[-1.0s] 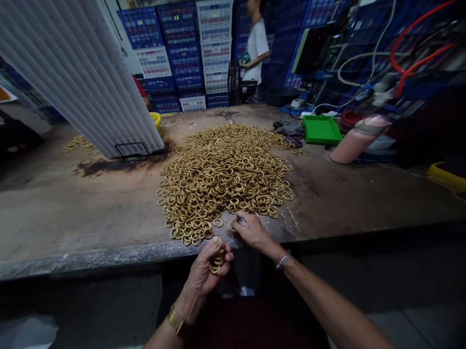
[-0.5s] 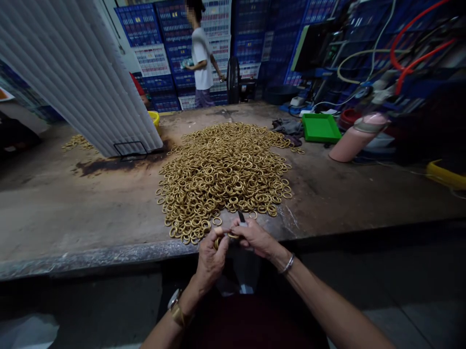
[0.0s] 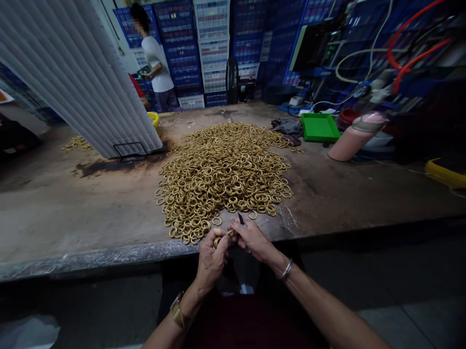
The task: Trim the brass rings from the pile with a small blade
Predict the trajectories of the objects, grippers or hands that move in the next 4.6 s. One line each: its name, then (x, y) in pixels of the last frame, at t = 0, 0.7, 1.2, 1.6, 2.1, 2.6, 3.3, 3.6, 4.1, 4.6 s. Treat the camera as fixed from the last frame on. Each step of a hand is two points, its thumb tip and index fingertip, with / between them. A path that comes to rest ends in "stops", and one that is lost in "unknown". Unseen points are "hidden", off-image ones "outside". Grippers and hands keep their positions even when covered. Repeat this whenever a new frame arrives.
small dark blade: (241, 219) (240, 232) (233, 239) (240, 226) (254, 212) (240, 229) (240, 225) (241, 229) (240, 232) (241, 233)
bunch of brass rings: (218, 241) (218, 241) (218, 243) (220, 249) (223, 257) (213, 241) (213, 243) (214, 244) (216, 245) (217, 257)
brass ring: (252, 215) (252, 215) (252, 215) (252, 215) (243, 223) (232, 233) (227, 237) stops
left hand: (229, 236)/(230, 239) (228, 235)/(229, 243) (228, 236)/(228, 245) (232, 243)/(234, 252) (227, 240)/(232, 237) (225, 233)/(226, 231) (226, 236)/(227, 242) (228, 237)/(229, 243) (228, 239)/(230, 246) (224, 238)/(224, 245)
right hand: (231, 223)/(232, 230) (234, 233)/(234, 238) (238, 243)/(231, 245) (244, 230)/(239, 227) (252, 215)/(255, 212) (234, 230)/(231, 232) (230, 229)/(233, 236) (232, 231)/(233, 236) stops

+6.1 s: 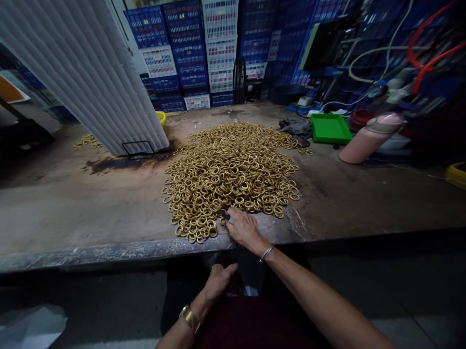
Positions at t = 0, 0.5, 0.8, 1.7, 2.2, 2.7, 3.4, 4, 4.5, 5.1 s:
small dark blade: (226, 216) (236, 231) (242, 232) (235, 241) (233, 225) (214, 229) (247, 217) (243, 222) (241, 233) (233, 240)
brass ring: (224, 222) (229, 233) (231, 236) (229, 239) (233, 248) (212, 252) hidden hidden hidden hidden
left hand: (239, 263)/(230, 279) (226, 240)/(224, 237) (230, 235)/(231, 244) (229, 237)/(230, 244) (232, 250)/(232, 258) (209, 247)/(214, 246) (235, 238)/(235, 229) (231, 234)/(231, 242) (227, 233)/(228, 240) (226, 234)/(225, 241)
right hand: (228, 221)/(228, 217) (233, 232)/(233, 231) (234, 231)/(235, 234) (238, 245)/(235, 247) (237, 232)/(233, 229) (219, 232)/(214, 230) (234, 222)/(235, 224) (231, 226)/(235, 232) (234, 234)/(234, 240) (238, 244)/(231, 245)

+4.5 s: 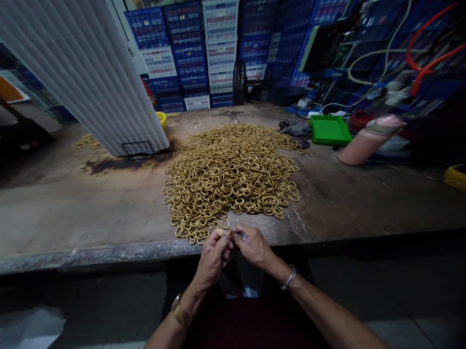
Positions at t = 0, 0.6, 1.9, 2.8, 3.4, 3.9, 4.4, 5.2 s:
small dark blade: (241, 235) (233, 242) (234, 217) (240, 229) (233, 239) (234, 220) (222, 210) (246, 218)
left hand: (227, 235)/(228, 242) (226, 235)/(225, 243) (217, 236)/(220, 242) (230, 236)/(231, 245) (227, 234)/(226, 243) (225, 242)/(226, 250) (215, 241)/(219, 239) (231, 232)/(229, 229)
right hand: (234, 236)/(234, 241) (238, 246)/(231, 247) (236, 223)/(234, 219) (231, 231)/(233, 237) (236, 244)/(231, 245) (233, 224)/(231, 221) (222, 213)/(221, 211) (236, 219)/(239, 224)

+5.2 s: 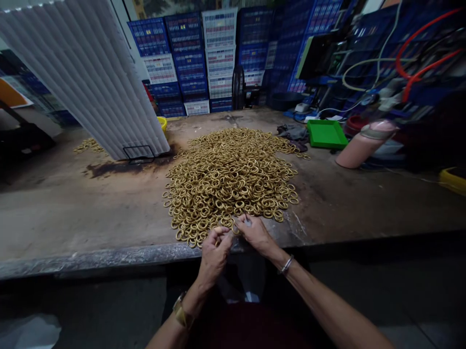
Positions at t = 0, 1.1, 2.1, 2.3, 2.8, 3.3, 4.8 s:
small dark blade: (247, 220) (248, 229) (237, 220) (230, 220) (247, 216) (238, 223) (252, 218)
bunch of brass rings: hidden hidden (226, 265) (220, 264) (219, 254) (219, 253) hidden
brass ring: (235, 231) (236, 236) (232, 251) hidden hidden hidden hidden
left hand: (232, 235)/(229, 231) (232, 236)/(235, 245) (231, 248)/(236, 260) (224, 246)/(226, 249) (225, 240)/(223, 242) (225, 235)/(223, 239) (230, 229)/(235, 227)

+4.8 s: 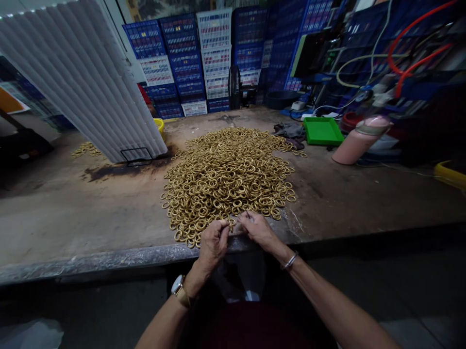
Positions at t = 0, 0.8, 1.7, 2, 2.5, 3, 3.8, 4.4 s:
small dark blade: (249, 217) (246, 223) (245, 220) (236, 233) (238, 227) (241, 222) (238, 228) (241, 226)
brass ring: (234, 223) (233, 226) (232, 229) (230, 230) (234, 233) (227, 228) (226, 232) (229, 231)
left hand: (228, 229)/(232, 226) (231, 229)/(233, 234) (228, 228)/(229, 236) (228, 229)/(229, 237) (231, 232)/(230, 241) (223, 227)/(224, 236) (226, 231)/(225, 236) (229, 232)/(233, 237)
right hand: (239, 217)/(241, 223) (237, 222)/(235, 225) (236, 222)/(238, 231) (237, 236)/(234, 238) (236, 231)/(233, 232) (228, 227)/(232, 236) (229, 231)/(234, 238) (230, 226)/(234, 236)

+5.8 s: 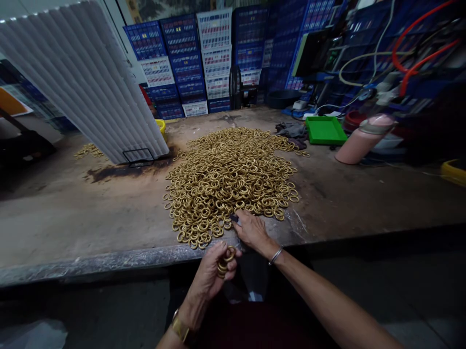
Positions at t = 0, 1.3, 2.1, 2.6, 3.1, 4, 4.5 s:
small dark blade: (234, 218) (245, 230) (238, 239) (240, 217) (233, 218) (247, 224) (247, 223)
left hand: (226, 242)/(228, 250) (236, 238)/(235, 243) (234, 236)/(232, 246) (252, 274)/(246, 283) unknown
right hand: (235, 221)/(236, 219) (235, 229)/(236, 236) (244, 244)/(237, 245) (239, 222)/(239, 221) (237, 224)/(235, 220) (236, 230)/(236, 234) (237, 228)/(241, 236)

